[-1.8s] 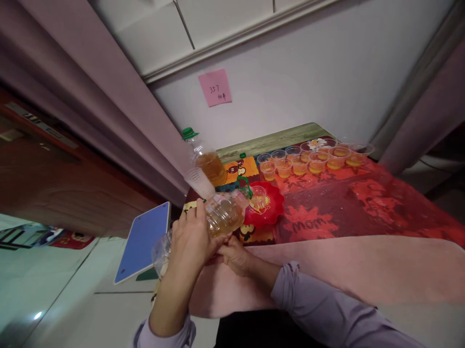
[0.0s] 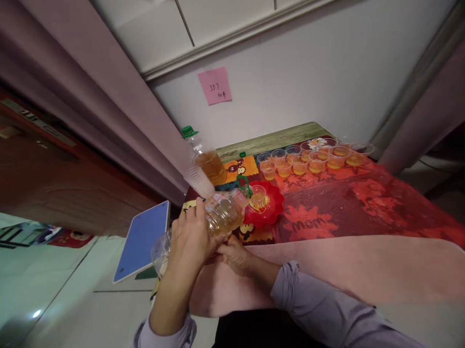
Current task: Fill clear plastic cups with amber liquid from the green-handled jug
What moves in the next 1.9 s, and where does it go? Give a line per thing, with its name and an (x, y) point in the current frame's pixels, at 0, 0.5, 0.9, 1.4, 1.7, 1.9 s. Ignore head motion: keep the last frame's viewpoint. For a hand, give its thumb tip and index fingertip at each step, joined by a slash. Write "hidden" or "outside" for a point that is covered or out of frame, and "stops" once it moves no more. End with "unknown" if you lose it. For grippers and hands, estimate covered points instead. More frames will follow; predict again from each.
open green-handled jug: (214, 219) (213, 218) (215, 213) (181, 235) stops
left hand: (221, 233)/(200, 200) (221, 232)/(200, 200) (223, 228)/(192, 198) (196, 242)/(169, 231) (192, 246)/(171, 233) (191, 248)/(172, 233)
right hand: (204, 250)/(205, 236) (205, 249)/(204, 235) (208, 245)/(212, 228) (210, 243)/(213, 231) (234, 216)/(236, 211) (254, 196)/(260, 182)

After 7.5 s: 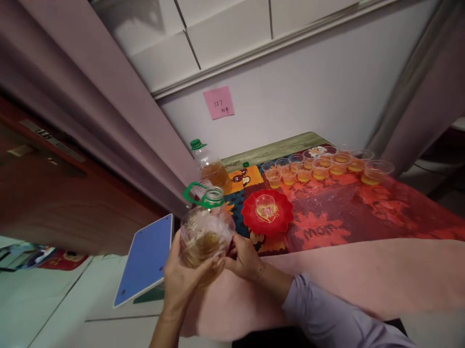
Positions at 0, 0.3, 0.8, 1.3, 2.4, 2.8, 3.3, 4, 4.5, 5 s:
open green-handled jug: (206, 235) (216, 231) (223, 227) stops
left hand: (215, 252)/(184, 227) (220, 254)/(195, 221) (222, 248)/(205, 212) (224, 243)/(209, 210) (222, 239)/(210, 209) stops
right hand: (212, 264)/(220, 244) (212, 260)/(211, 239) (219, 250)/(214, 233) (222, 245)/(216, 237) (226, 243)/(215, 239) stops

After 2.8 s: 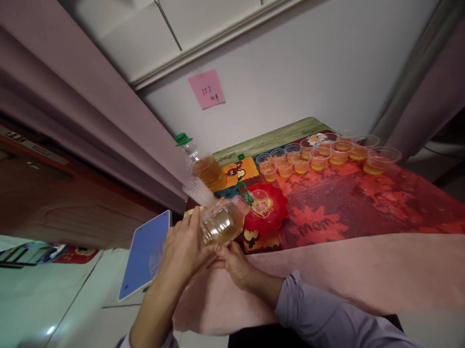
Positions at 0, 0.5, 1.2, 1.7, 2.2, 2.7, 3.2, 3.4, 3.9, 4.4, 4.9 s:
open green-handled jug: (214, 226) (214, 226) (214, 225) (213, 225) (213, 226) (214, 225) (214, 226) (214, 226) (214, 225) (192, 230) (182, 255)
left hand: (214, 239)/(201, 209) (213, 239)/(200, 209) (210, 239)/(201, 210) (210, 239)/(200, 209) (210, 239)/(198, 209) (210, 241)/(199, 209) (209, 240)/(200, 208) (209, 240)/(199, 209) (211, 239)/(200, 208) (203, 243)/(170, 229) (196, 262)/(166, 255)
right hand: (214, 246)/(205, 239) (215, 246)/(204, 238) (216, 245)/(204, 240) (216, 245)/(205, 238) (215, 245)/(205, 238) (215, 244)/(205, 240) (216, 244)/(206, 239) (215, 244)/(206, 239) (215, 245)/(207, 239) (208, 251)/(211, 231) (222, 241)/(223, 237)

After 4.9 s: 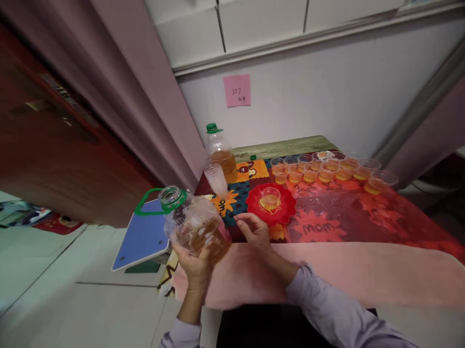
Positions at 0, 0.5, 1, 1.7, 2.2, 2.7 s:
clear plastic cup: (270, 199) (271, 197) (267, 196) (350, 180) (357, 181) (357, 181)
right hand: (237, 222)/(235, 220) (266, 201)/(274, 184) (262, 201)/(268, 186) (340, 176)/(355, 168) (348, 175)/(360, 174) (278, 168)/(279, 167)

